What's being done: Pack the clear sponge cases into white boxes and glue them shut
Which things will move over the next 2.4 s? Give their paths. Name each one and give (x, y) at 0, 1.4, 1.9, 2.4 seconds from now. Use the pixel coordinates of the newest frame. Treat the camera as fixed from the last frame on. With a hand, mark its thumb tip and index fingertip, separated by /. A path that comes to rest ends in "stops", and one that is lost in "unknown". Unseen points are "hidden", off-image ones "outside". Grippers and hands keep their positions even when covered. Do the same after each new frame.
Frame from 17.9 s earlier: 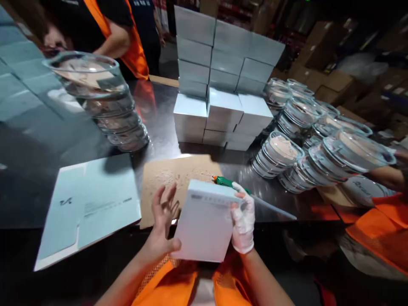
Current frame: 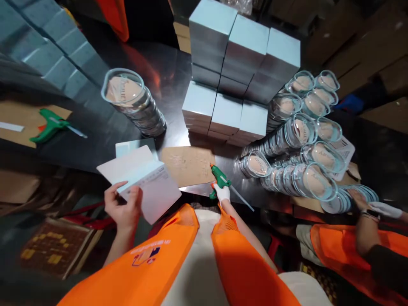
green hot glue gun: (220, 177) (211, 190) (234, 171) (212, 169)
white cardboard box: (145, 185) (188, 194) (182, 198) (175, 203)
left hand: (138, 187)/(126, 187) (187, 195)/(183, 190) (171, 196)/(167, 190) (155, 193)/(153, 186)
right hand: (217, 181)/(218, 183) (204, 202)/(211, 203) (223, 184)/(222, 185) (210, 167)/(209, 172)

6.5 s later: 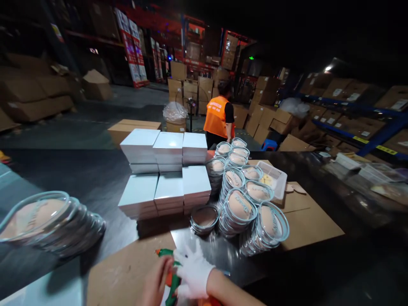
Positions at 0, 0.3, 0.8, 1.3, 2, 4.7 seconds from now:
left hand: (169, 261)/(171, 266) (169, 248)/(167, 250) (186, 257)/(179, 266) (116, 263)/(117, 269) (150, 261)/(152, 267) (229, 277)/(232, 287)
right hand: (170, 296)/(168, 269) (171, 284)/(167, 261) (179, 293)/(171, 287) (168, 276)/(171, 264) (153, 292)/(140, 274) (240, 255)/(238, 225)

